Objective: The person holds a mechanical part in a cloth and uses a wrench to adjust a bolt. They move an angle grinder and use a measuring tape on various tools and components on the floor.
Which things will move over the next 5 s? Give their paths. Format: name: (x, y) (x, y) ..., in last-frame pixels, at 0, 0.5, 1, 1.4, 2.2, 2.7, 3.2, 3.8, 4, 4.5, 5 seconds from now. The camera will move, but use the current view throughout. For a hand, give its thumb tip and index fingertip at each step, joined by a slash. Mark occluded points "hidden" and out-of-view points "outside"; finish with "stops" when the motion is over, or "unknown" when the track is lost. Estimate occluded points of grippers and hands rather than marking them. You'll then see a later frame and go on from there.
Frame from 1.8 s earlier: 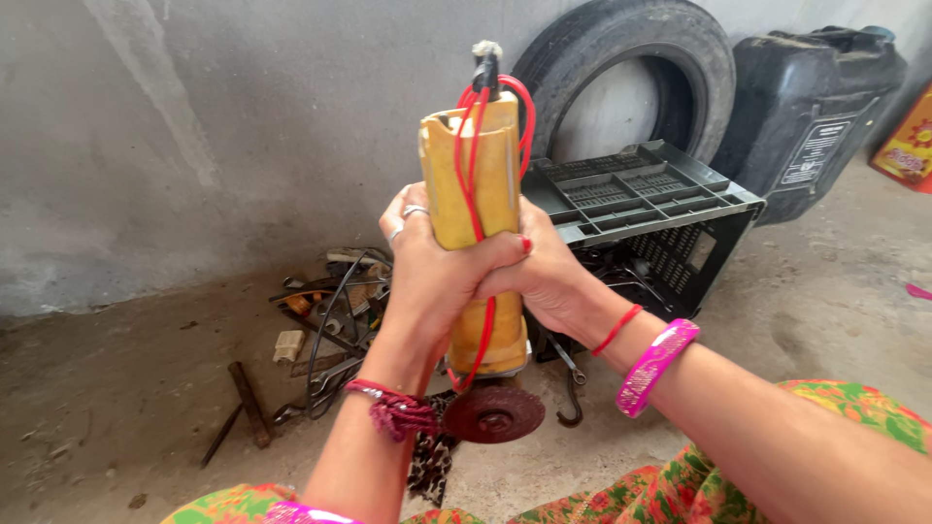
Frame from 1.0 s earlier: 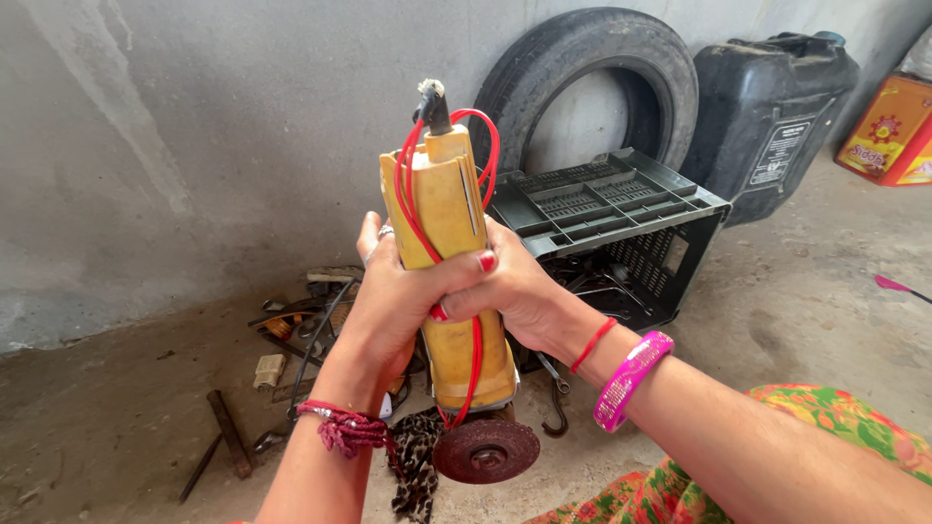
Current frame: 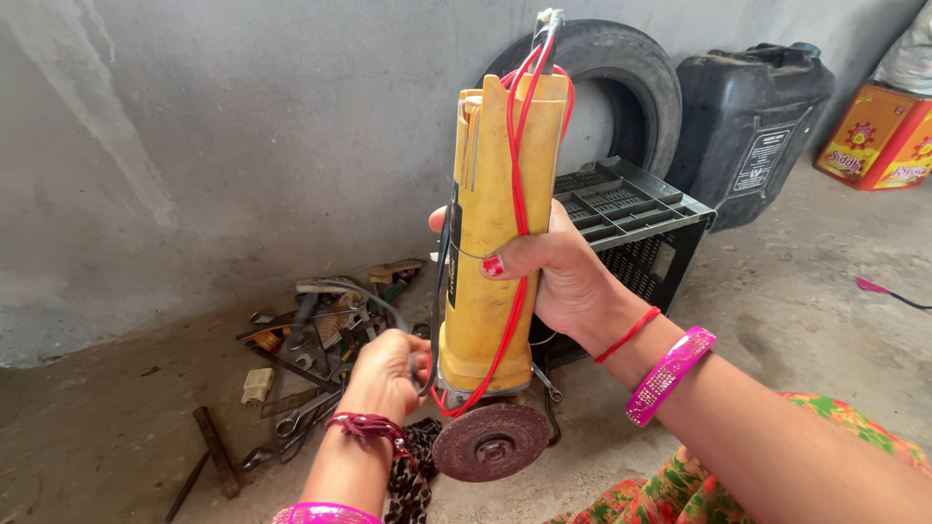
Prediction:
yellow angle grinder with cord: (501, 255) (482, 273) (459, 293) (464, 306) (476, 312) (538, 275) (467, 304) (492, 303) (476, 305) (446, 324) (529, 228)
left hand: (416, 342)/(418, 338) (423, 242)/(446, 259) (439, 254)/(434, 252) (448, 283)/(428, 259) (400, 263)/(371, 194) (315, 269)/(317, 302) (408, 295)/(361, 244) (337, 205)/(355, 230) (335, 168)/(358, 192) (286, 166)/(322, 172) (421, 376)/(427, 383)
right hand: (506, 270)/(461, 190) (484, 268)/(438, 215) (458, 281)/(427, 239) (460, 292)/(427, 257) (509, 327)/(415, 260) (563, 265)/(499, 206) (498, 315)/(419, 247) (484, 307)/(459, 257) (478, 314)/(442, 244) (462, 329)/(397, 264) (548, 203)/(502, 160)

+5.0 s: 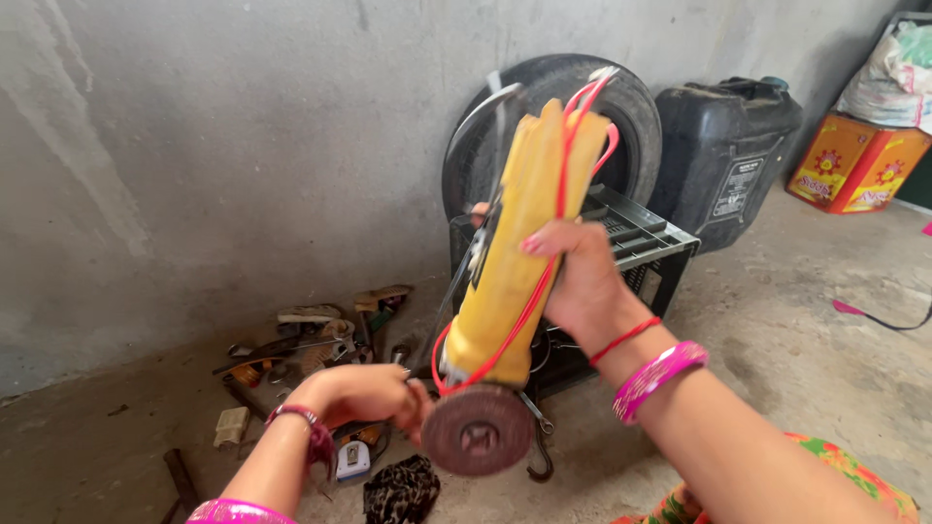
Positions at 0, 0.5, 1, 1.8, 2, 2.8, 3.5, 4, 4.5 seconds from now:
yellow angle grinder with cord: (521, 269) (557, 295) (516, 349) (458, 395) (448, 386) (563, 334) (630, 322) (561, 334) (557, 320)
left hand: (410, 415)/(417, 423) (347, 274)/(328, 293) (461, 330)/(432, 299) (396, 263)/(402, 299) (394, 255)/(404, 259) (583, 387)/(530, 304) (611, 361)/(598, 302) (566, 353)/(551, 321) (564, 329)/(551, 328)
right hand: (540, 246)/(493, 201) (539, 264)/(552, 228) (489, 355)/(504, 277) (469, 455)/(414, 354) (468, 445)/(405, 353) (560, 299)/(567, 272) (629, 307)/(626, 305) (598, 307)/(572, 300) (564, 306)/(547, 310)

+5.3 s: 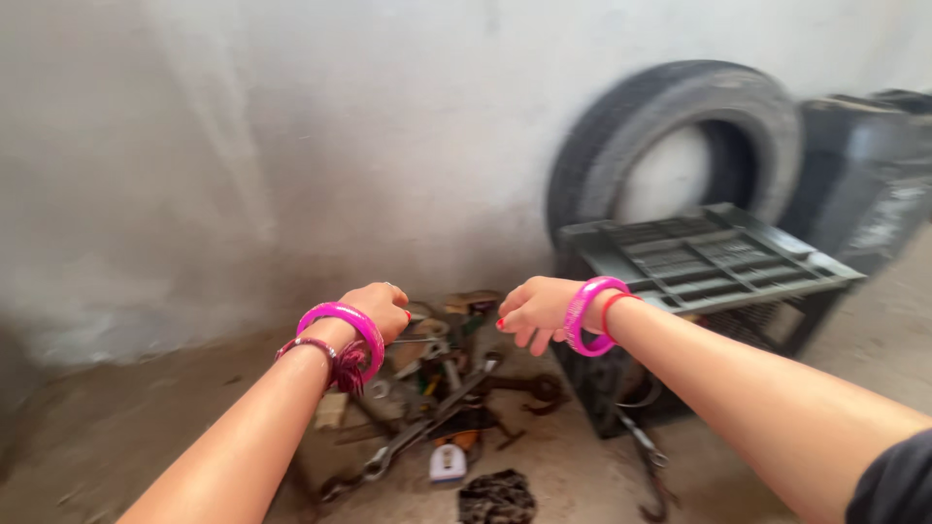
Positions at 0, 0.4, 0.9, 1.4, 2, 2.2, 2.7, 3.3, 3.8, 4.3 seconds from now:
small tan sandal with red pompom: (459, 440) (459, 440) (459, 440) (464, 427) (492, 314) (481, 315) (440, 319) (401, 339) (408, 346) (455, 322)
small tan sandal with red pompom: (359, 353) (359, 353) (359, 353) (359, 353) (359, 353) (359, 353) (356, 355) (352, 357) (345, 378) (423, 360)
gray grinding disc: hidden hidden (381, 338) (381, 338) (381, 338) (381, 338) (381, 338) (381, 338) (398, 331) (418, 323)
left hand: (398, 319)/(399, 300) (389, 380)/(384, 372) (438, 414)/(444, 386) (456, 369)/(450, 361) (439, 349)/(433, 346) (418, 355)/(414, 360) (372, 366)/(365, 362) (374, 370)/(365, 343) (375, 373)/(373, 360) (427, 344)/(416, 339)
right hand: (504, 325)/(503, 319) (442, 384)/(442, 365) (491, 439)/(474, 421) (496, 429)/(490, 424) (507, 333)/(525, 335) (494, 332)/(512, 335) (466, 342)/(476, 337) (426, 360)/(440, 353) (439, 373)/(445, 362) (467, 353)/(475, 350)

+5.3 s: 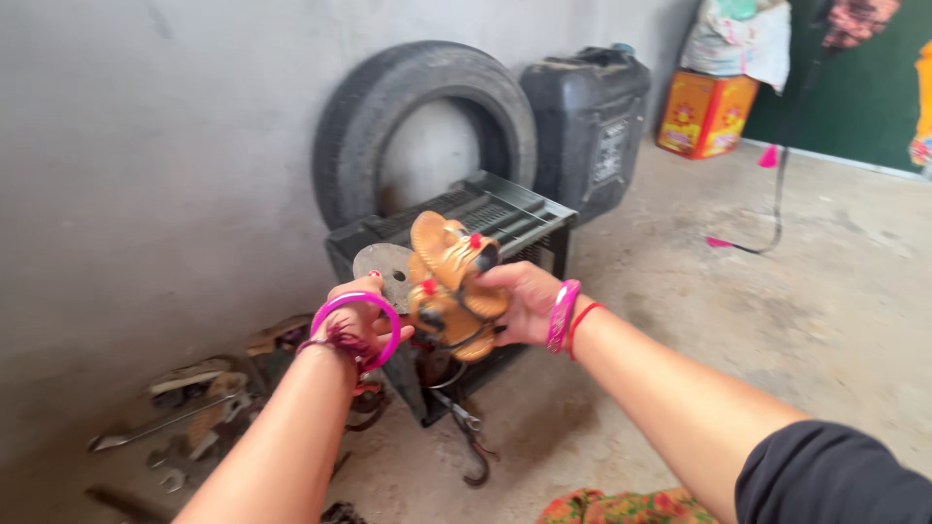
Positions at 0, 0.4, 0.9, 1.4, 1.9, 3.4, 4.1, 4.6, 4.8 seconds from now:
small tan sandal with red pompom: (459, 262) (522, 324) hidden hidden hidden hidden hidden hidden hidden
small tan sandal with red pompom: (449, 319) (514, 360) hidden hidden hidden hidden hidden hidden hidden
gray grinding disc: (386, 274) (451, 312) hidden hidden hidden hidden hidden hidden hidden
white tape measure: outside outside outside outside outside outside outside (248, 408) (184, 310)
left hand: (374, 271)/(381, 284) (452, 327)/(441, 329) (447, 323)/(441, 326) (428, 375)/(416, 389) (265, 364)/(259, 376) (219, 490)/(220, 480) (226, 476)/(229, 464) (195, 424)/(199, 382) (203, 351)/(170, 312)
right hand: (480, 279)/(456, 282) (522, 333)/(512, 342) (439, 324)/(431, 332) (498, 331)/(489, 332) (439, 359)/(438, 360) outside outside (258, 405)/(266, 378) (210, 303)/(222, 294)

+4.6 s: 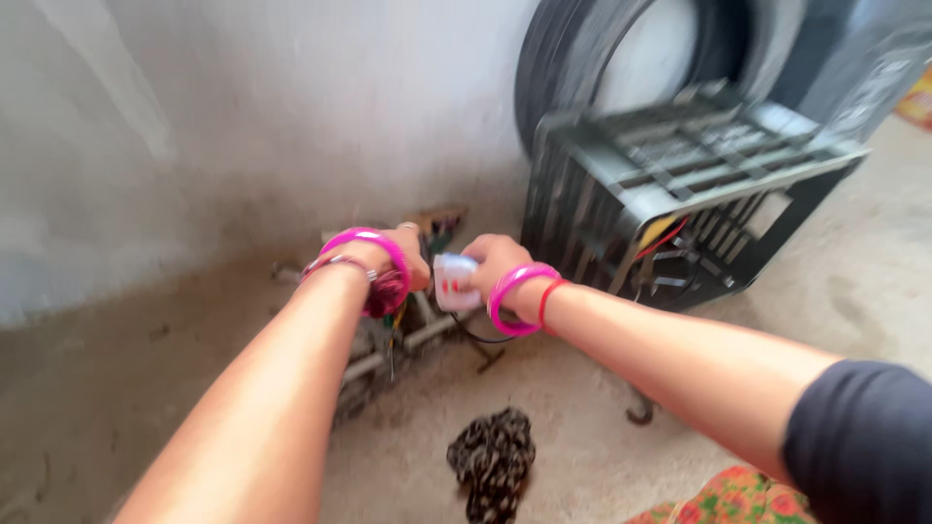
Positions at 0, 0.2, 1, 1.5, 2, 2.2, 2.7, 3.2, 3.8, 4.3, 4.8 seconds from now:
white tape measure: (456, 281) (474, 149) (575, 174) (549, 149) (644, 236) (694, 277) (627, 241) hidden hidden hidden hidden
leopard print cloth: (492, 460) (492, 460) (492, 460) (492, 460) (492, 460) (492, 460) (492, 460) (492, 460) (492, 460) (483, 434) (495, 410)
long rusty ring wrench: hidden hidden hidden hidden hidden hidden hidden (363, 402) (363, 402) (384, 393) (399, 409)
left hand: (407, 282)/(403, 244) (458, 205)/(412, 161) (517, 200)/(528, 207) (481, 182)/(499, 182) (570, 236)/(545, 219) (616, 244)/(600, 241) (615, 250)/(602, 247) (495, 302)/(487, 302) (420, 388)/(400, 373) (427, 420)/(403, 391) (408, 425)/(398, 406)
right hand: (455, 282)/(460, 258) (483, 152)/(481, 149) (599, 177)/(584, 142) (579, 157)/(557, 119) (646, 234)/(622, 223) (687, 272)/(682, 272) (659, 250)/(651, 248) (606, 358)/(601, 365) (514, 472)/(473, 429) (515, 443)/(499, 415) (514, 429)/(509, 402)

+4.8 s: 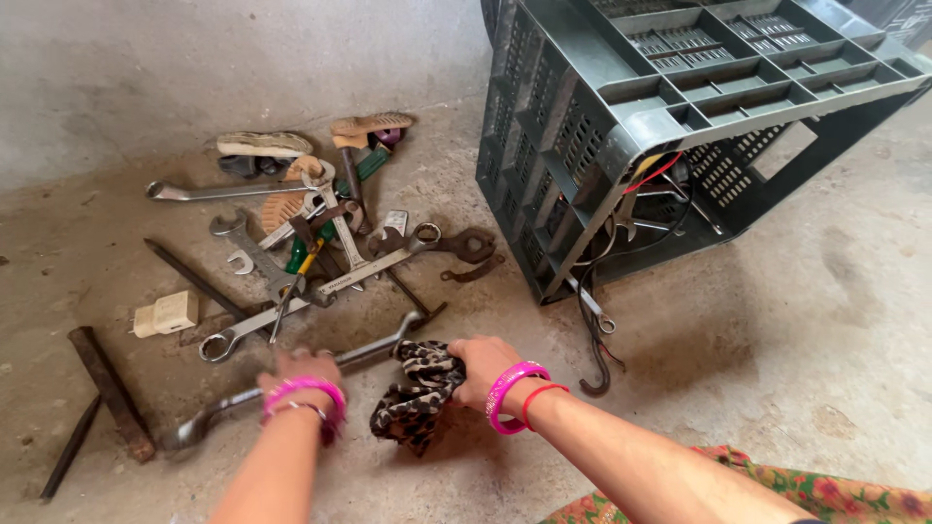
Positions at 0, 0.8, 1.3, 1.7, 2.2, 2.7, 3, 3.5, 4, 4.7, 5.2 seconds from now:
leopard print cloth: (419, 393) hidden hidden hidden hidden (520, 273) hidden hidden hidden hidden hidden
long rusty ring wrench: (299, 380) (460, 23) hidden hidden hidden hidden hidden hidden hidden hidden hidden
left hand: (329, 382)/(320, 358) (447, 29)/(412, 16) unknown
right hand: (454, 394)/(451, 360) outside (528, 73)/outside unknown

